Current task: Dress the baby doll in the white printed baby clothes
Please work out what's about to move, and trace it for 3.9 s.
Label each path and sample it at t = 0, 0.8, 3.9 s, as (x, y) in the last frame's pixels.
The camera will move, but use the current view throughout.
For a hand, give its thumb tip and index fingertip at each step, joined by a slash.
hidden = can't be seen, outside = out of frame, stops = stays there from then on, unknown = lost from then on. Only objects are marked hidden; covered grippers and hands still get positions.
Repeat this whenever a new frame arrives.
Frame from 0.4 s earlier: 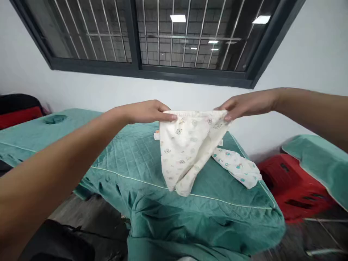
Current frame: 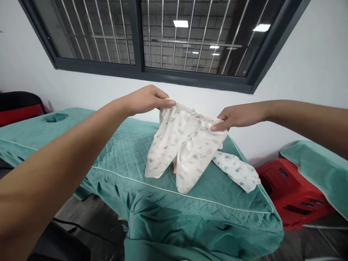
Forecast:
cream baby pants with faint print: (185, 143) (163, 144) (157, 155)
cream baby top: hidden (200, 141) (186, 141)
left hand: (168, 93)/(164, 101) (167, 126)/(167, 129) (166, 173)/(166, 159)
right hand: (213, 131)/(218, 132) (172, 160)/(166, 157) (184, 133)/(185, 134)

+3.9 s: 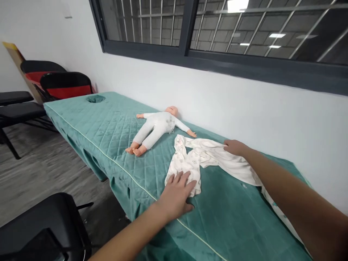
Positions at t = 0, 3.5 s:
left hand: (192, 204)/(196, 181) (179, 221)/(177, 205)
right hand: (224, 146)/(225, 147) outside

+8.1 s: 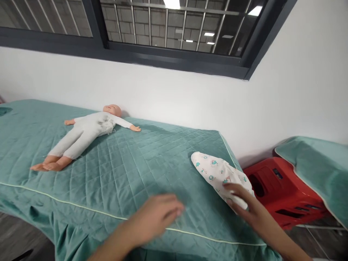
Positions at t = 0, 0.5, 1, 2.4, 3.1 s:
white baby shirt with teal print: (220, 176) (211, 171) (175, 164) (174, 169) (178, 171)
white baby pants with teal print: hidden hidden hidden (214, 178) (218, 184)
left hand: (178, 212)/(184, 214) (172, 163)/(175, 164) (145, 149)/(164, 149) (147, 148)/(157, 145) (147, 150)/(154, 145)
right hand: (227, 201)/(224, 189) (219, 163)/(222, 162) (150, 196)/(150, 198) (219, 157)/(220, 154) (213, 189)/(215, 177)

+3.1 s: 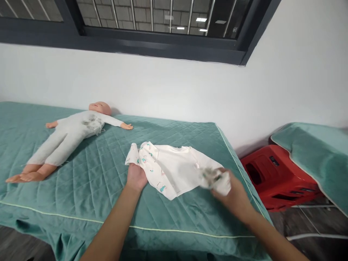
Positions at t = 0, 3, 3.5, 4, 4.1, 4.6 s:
white baby shirt with teal print: (174, 169) (122, 174) (123, 159) (157, 163) (158, 162) (155, 165)
white baby pants with teal print: (216, 180) hidden (204, 142) stops
right hand: (211, 185)/(213, 172) (149, 182)/(136, 172) (163, 143)/(173, 141) (188, 140)/(189, 140) (184, 141)/(184, 141) (189, 140)/(181, 139)

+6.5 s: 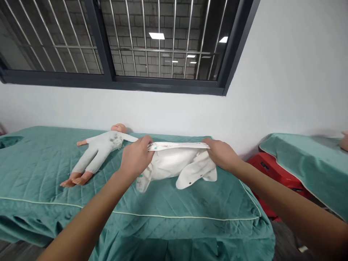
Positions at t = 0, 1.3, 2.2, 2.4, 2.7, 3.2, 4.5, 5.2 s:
white baby shirt with teal print: (177, 163) (172, 174) (172, 163) stops
left hand: (151, 146)/(150, 145) (162, 159)/(158, 155) (164, 150)/(160, 147) (164, 148)/(160, 147) (164, 148)/(160, 148) (167, 149)/(166, 148) (166, 162)/(163, 157) (138, 153)/(134, 150)
right hand: (209, 148)/(203, 148) (174, 160)/(180, 157) (176, 150)/(181, 144) (176, 148)/(181, 144) (175, 149)/(180, 145) (175, 149)/(180, 145) (170, 165)/(173, 158) (161, 146)/(164, 144)

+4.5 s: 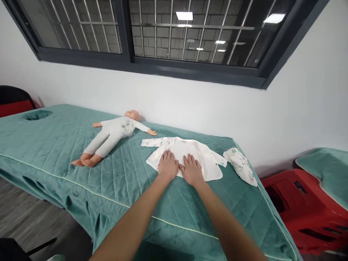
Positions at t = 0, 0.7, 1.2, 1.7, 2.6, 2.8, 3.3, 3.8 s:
left hand: (176, 160)/(173, 153) (148, 144)/(144, 140) (144, 138)/(147, 137) (153, 144)/(157, 141) (161, 160)/(165, 159) (170, 166)/(175, 164) (154, 156)/(151, 150) (167, 164)/(174, 163)
right hand: (181, 164)/(185, 156) (173, 141)/(176, 139) (176, 140)/(176, 137) unknown

